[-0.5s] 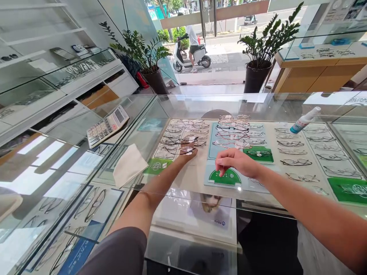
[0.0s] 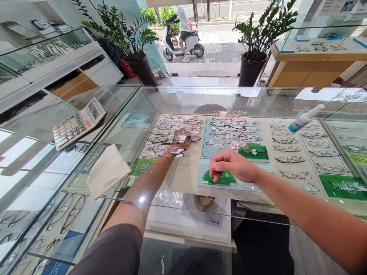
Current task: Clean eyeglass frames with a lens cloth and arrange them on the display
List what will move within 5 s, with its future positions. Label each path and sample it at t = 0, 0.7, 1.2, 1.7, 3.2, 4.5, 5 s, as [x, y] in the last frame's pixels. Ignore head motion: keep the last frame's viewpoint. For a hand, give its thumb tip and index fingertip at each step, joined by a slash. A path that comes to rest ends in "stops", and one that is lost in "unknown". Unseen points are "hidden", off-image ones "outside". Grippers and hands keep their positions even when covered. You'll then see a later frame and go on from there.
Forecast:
thin metal eyeglasses: hidden [192, 161] [191, 225] [184, 132] [184, 107] stops
right hand: [209, 169]/[214, 177] [209, 172]/[214, 178] [211, 174]/[215, 177] [212, 176]/[222, 188] [212, 173]/[222, 185] [210, 172]/[220, 186] [209, 172]/[218, 184]

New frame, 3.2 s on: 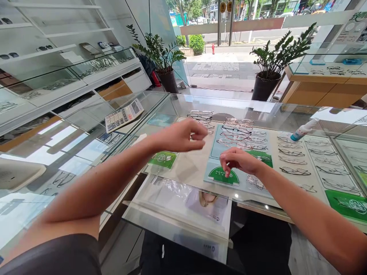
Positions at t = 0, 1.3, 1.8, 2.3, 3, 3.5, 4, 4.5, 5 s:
dark wire-rimmed eyeglasses: hidden hidden hidden hidden [178, 222] [200, 107] [206, 104] stops
right hand: [218, 158]/[225, 171] [217, 157]/[223, 170] [216, 158]/[222, 170] [220, 158]/[224, 170] [236, 164]/[234, 152] [233, 165]/[235, 150] [229, 168]/[231, 155] [228, 170]/[229, 158] [228, 174]/[230, 161]

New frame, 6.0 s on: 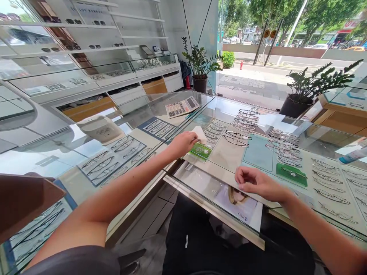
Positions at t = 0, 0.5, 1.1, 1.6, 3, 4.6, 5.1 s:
cream lens cloth: [198, 134] [169, 132] [157, 133] stops
rose-gold wire eyeglasses: [206, 142] [206, 142] [206, 142] [207, 143] [204, 151] [195, 139] [195, 139]
left hand: [197, 139]/[196, 141] [162, 128]/[163, 127] [195, 168]/[186, 178] [201, 151]/[204, 148] [202, 145]/[202, 149] [203, 145]/[204, 145] [204, 145]/[203, 146]
right hand: [237, 189]/[244, 187] [225, 185]/[232, 186] [243, 162]/[251, 167] [242, 164]/[249, 167] [243, 162]/[248, 165] stops

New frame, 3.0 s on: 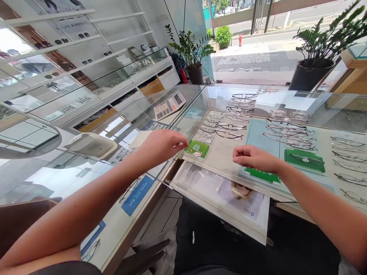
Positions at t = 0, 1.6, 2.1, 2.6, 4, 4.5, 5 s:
rose-gold wire eyeglasses: [192, 152] [196, 125] stops
pink thin metal eyeglasses: [205, 134] [203, 134] [202, 135] hidden [207, 113] [203, 118] [204, 119]
left hand: [186, 147]/[187, 151] [200, 141]/[201, 141] [202, 141]/[201, 141] unknown

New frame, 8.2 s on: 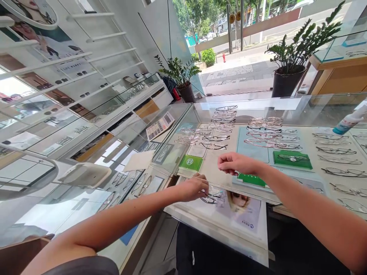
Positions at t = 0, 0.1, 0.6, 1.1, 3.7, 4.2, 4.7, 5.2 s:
black-rimmed eyeglasses: [210, 197] [208, 206] [193, 139] [194, 124] [192, 126] stops
thin dark eyeglasses with tag: hidden hidden hidden hidden hidden hidden [211, 149] [208, 203]
left hand: [206, 196]/[205, 197] [204, 205]/[203, 207] [190, 142]/[187, 144] [193, 124]/[193, 126] unknown

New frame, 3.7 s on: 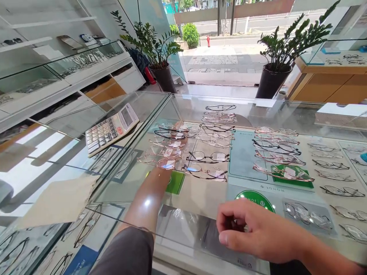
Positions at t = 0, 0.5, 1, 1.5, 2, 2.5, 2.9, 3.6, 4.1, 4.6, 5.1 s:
thin dark eyeglasses with tag: hidden hidden [198, 164] outside [195, 204] [181, 112] [181, 117] [179, 120] [174, 136] stops
glass-topped display drawer: [206, 246] [206, 246] [206, 246] [206, 246] [206, 246] [206, 246] [206, 246] [206, 246] [206, 246] [196, 242] [201, 221]
right hand: [221, 249]/[227, 243] [222, 245]/[228, 242] [223, 250]/[230, 236] [231, 257]/[241, 237] [232, 253]/[238, 234] [227, 246]/[236, 232] [224, 247]/[234, 232] [225, 246]/[233, 231] [235, 247]/[238, 232] [359, 163]/[342, 169] [325, 154]/[321, 161]

